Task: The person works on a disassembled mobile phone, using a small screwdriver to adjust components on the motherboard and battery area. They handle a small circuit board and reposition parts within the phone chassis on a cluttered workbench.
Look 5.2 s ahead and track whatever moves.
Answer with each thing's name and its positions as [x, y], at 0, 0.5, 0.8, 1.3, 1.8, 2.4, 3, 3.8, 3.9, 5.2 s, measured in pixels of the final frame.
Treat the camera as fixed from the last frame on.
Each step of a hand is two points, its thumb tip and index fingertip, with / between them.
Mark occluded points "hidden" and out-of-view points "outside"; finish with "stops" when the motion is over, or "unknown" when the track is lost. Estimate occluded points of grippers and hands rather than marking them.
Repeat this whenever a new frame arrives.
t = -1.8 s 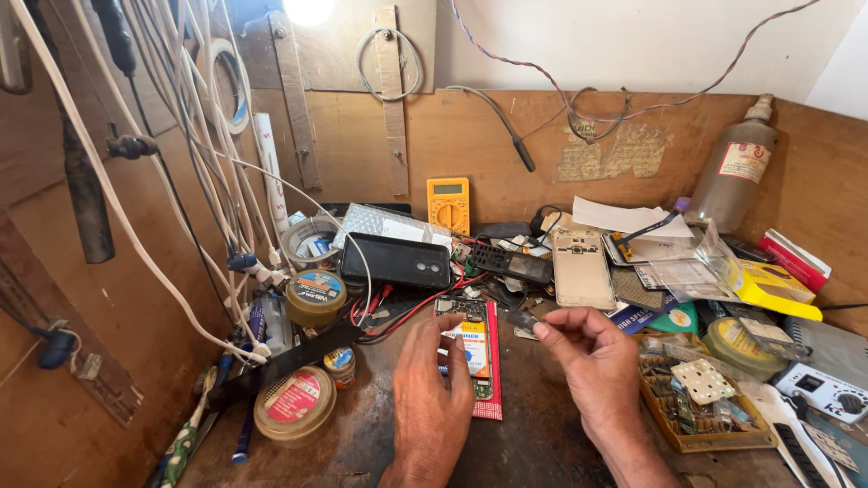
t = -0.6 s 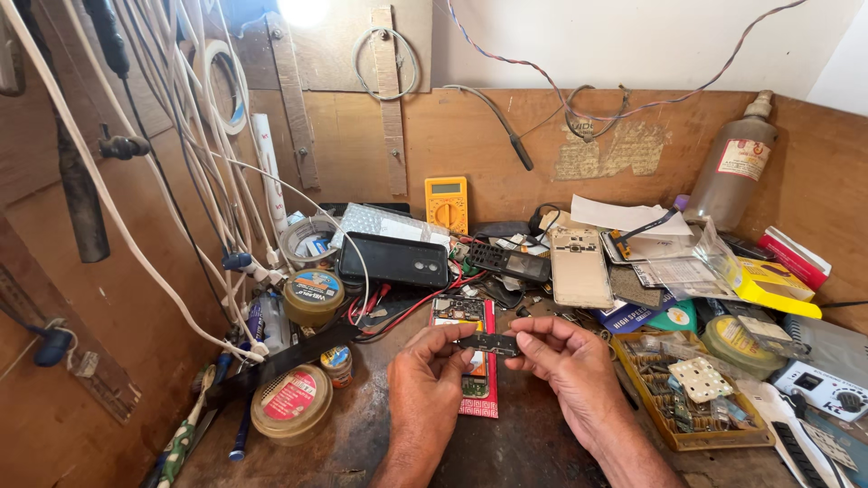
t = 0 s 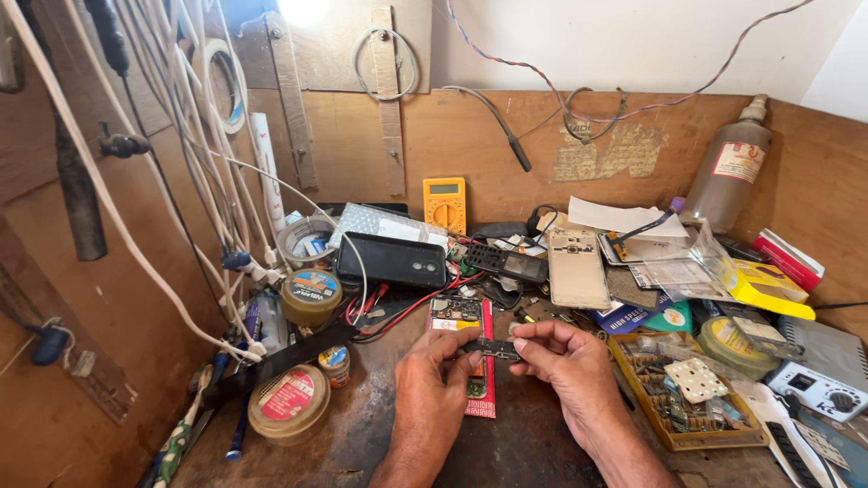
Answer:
small black circuit board: [494, 348] [514, 338] [511, 340] [511, 342] [509, 340] [501, 341] [501, 340] [501, 338] [504, 333] [486, 341]
left hand: [475, 355]/[474, 334] [493, 328]/[476, 345] [494, 330]/[473, 346] [496, 332]/[474, 348] [494, 328]/[475, 343] [482, 328]/[478, 340] stops
right hand: [520, 344]/[518, 335] [542, 325]/[526, 326] [538, 338]/[528, 328] [537, 339]/[530, 331] [534, 337]/[528, 328] [525, 337]/[523, 331] [516, 340]/[523, 333] [514, 335]/[522, 335] [530, 325]/[538, 326] [488, 339]/[499, 335]

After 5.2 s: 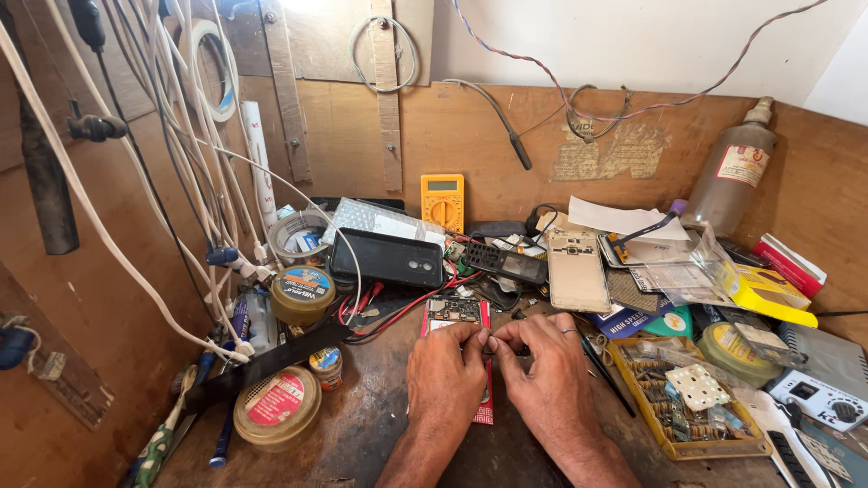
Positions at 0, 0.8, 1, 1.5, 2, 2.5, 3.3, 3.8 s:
small black circuit board: [490, 347] [492, 343] [495, 331] [493, 330] [500, 332] [499, 334] [479, 337] [451, 368]
disassembled phone with battery: [454, 324] [454, 324] [454, 324] [454, 324] [454, 324] [454, 324] [454, 324] [443, 368]
left hand: [483, 331]/[482, 334] [479, 329]/[478, 329] [468, 322]/[468, 321] [462, 322]/[464, 320] [470, 321]/[475, 322] [472, 323]/[477, 321] [464, 331]/[467, 318] [401, 375]/[407, 350]
right hand: [492, 345]/[503, 342] [502, 332]/[512, 332] [533, 335]/[544, 337] [540, 344]/[541, 338] [524, 336]/[524, 318] [528, 333]/[521, 317] [498, 355]/[496, 338] [473, 385]/[473, 362]

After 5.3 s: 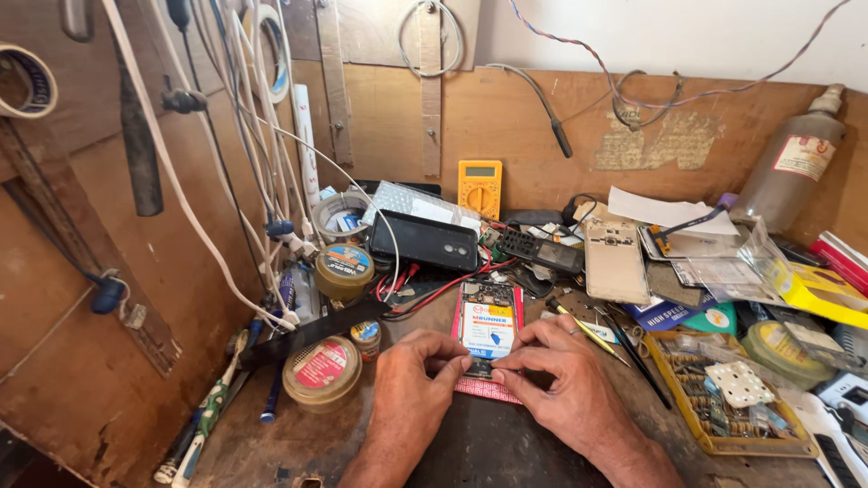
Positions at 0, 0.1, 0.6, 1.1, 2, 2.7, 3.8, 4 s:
small black circuit board: [479, 367] [480, 366] [479, 367] [475, 370] [504, 371] [524, 374] [545, 350] [530, 333]
disassembled phone with battery: [487, 332] [487, 330] [487, 330] [490, 330] [501, 332] [513, 332] [496, 346] [487, 339]
flat red card: [484, 388] [484, 388] [484, 388] [484, 388] [484, 388] [507, 349] [561, 378] [544, 362]
left hand: [465, 359]/[461, 350] [465, 359]/[459, 343] [465, 363]/[450, 338] [462, 359]/[448, 338] [461, 343]/[448, 333] [446, 337]/[451, 317] [500, 383]/[490, 318] [492, 371]/[475, 316]
right hand: [497, 380]/[502, 368] [497, 380]/[500, 366] [497, 377]/[502, 367] [494, 389]/[487, 371] [541, 337]/[542, 327] [492, 376]/[538, 298] [601, 334]/[621, 313] [595, 333]/[609, 315]

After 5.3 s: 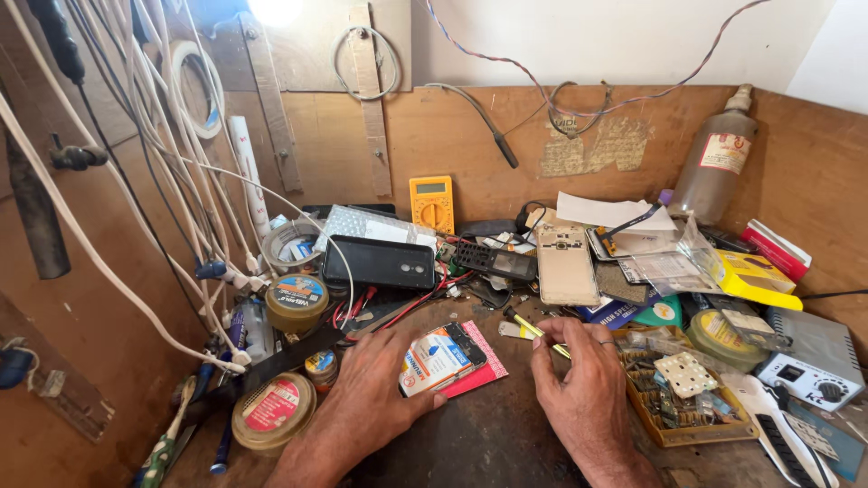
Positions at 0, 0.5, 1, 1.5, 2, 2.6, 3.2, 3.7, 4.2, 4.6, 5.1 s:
small black circuit board: [467, 344] [463, 336] [435, 251] [471, 343] [479, 339] [488, 350] [478, 338] stops
disassembled phone with battery: [427, 363] [428, 362] [398, 296] [431, 372] [438, 355] [442, 362] [435, 351] [422, 358] stops
flat red card: [468, 377] [451, 389] [422, 327] [462, 395] [461, 387] [469, 389] [466, 370] [425, 374] stops
small yellow screwdriver: [549, 342] [549, 342] [549, 342] [549, 342] [549, 342] [549, 342] [549, 342] [549, 342] [549, 342] [508, 317] [517, 283]
left hand: [439, 400]/[421, 325] [440, 414]/[407, 324] [423, 334]/[394, 264] [447, 415]/[434, 335] [452, 394]/[444, 310] [455, 404]/[439, 319] [451, 385]/[430, 308] [488, 376]/[466, 311] [478, 372]/[467, 326] [466, 367]/[463, 322] [463, 364]/[460, 320]
right hand: [539, 345]/[545, 331] [541, 345]/[546, 332] [540, 345]/[546, 331] [542, 344]/[549, 333] [520, 353]/[526, 335] [487, 382]/[504, 335] [514, 360]/[528, 332] [518, 356]/[532, 331] [521, 352]/[534, 333] [530, 316]/[529, 307] [530, 297]/[537, 299]

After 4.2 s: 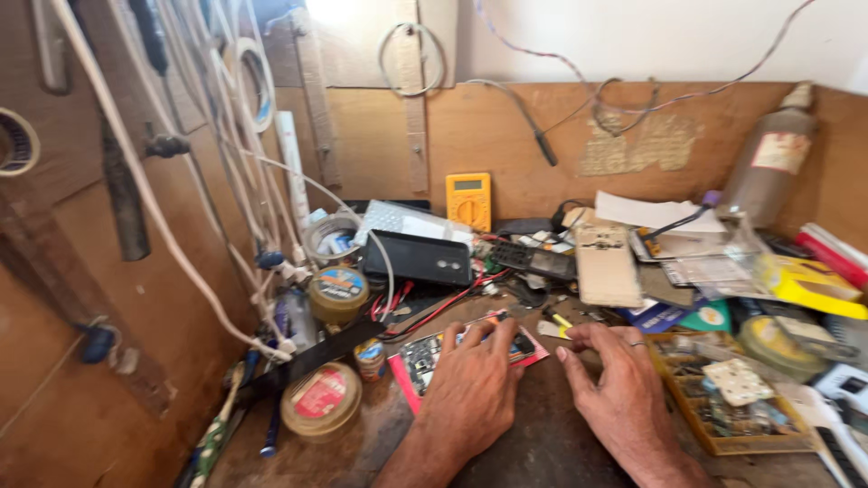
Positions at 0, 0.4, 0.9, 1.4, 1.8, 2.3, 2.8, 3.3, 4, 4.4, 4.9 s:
small yellow screwdriver: [566, 325] [564, 326] [573, 294] [600, 334] [591, 340] [533, 304] [514, 313] [520, 308] [515, 314] [525, 307] [523, 312]
left hand: [521, 372]/[511, 326] [509, 367]/[506, 321] [505, 364]/[502, 320] [497, 363]/[500, 321] [484, 360]/[492, 314] [482, 358]/[482, 308] stops
right hand: [564, 354]/[577, 336] [571, 318]/[570, 309] [570, 299]/[576, 301] [583, 349]/[593, 344] [575, 355]/[583, 341] [523, 311]/[542, 318] [512, 324]/[530, 321] [511, 318]/[523, 317] [505, 321]/[521, 318] [512, 315]/[523, 319] [504, 326]/[518, 320]

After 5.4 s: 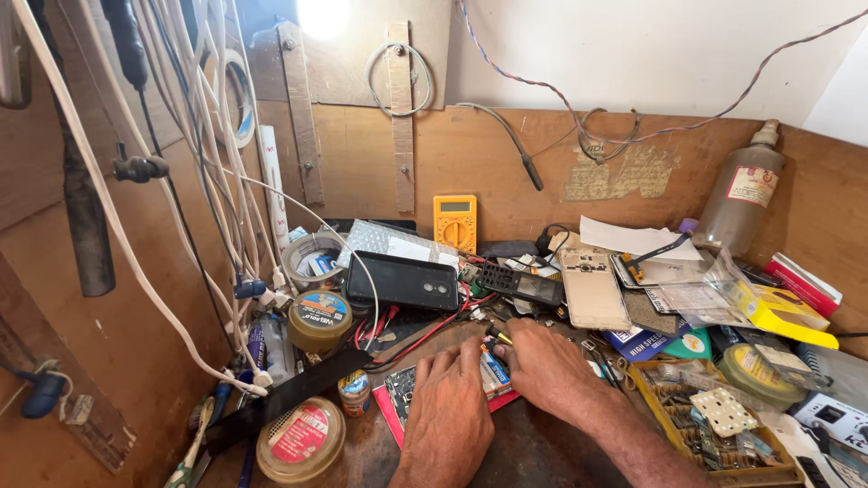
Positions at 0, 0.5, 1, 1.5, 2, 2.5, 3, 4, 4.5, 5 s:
small yellow screwdriver: [505, 339] [511, 344] [528, 340] [572, 373] [572, 375] [548, 336] [556, 367] [545, 331] [543, 345] [558, 345]
left hand: [474, 387]/[475, 337] [475, 385]/[476, 339] [474, 385]/[474, 342] [473, 382]/[477, 336] [469, 379]/[473, 336] [490, 381]/[477, 338] [492, 380]/[475, 338] [505, 341]/[508, 325] [504, 342]/[496, 321] [508, 336]/[493, 318]
right hand: [501, 352]/[520, 351] [495, 353]/[509, 342] [516, 349]/[530, 349] [553, 380]/[564, 375] [550, 384]/[564, 373] [536, 344]/[548, 342] [543, 378]/[552, 368] [530, 339]/[535, 336] [516, 342]/[518, 346] [521, 344]/[531, 343]

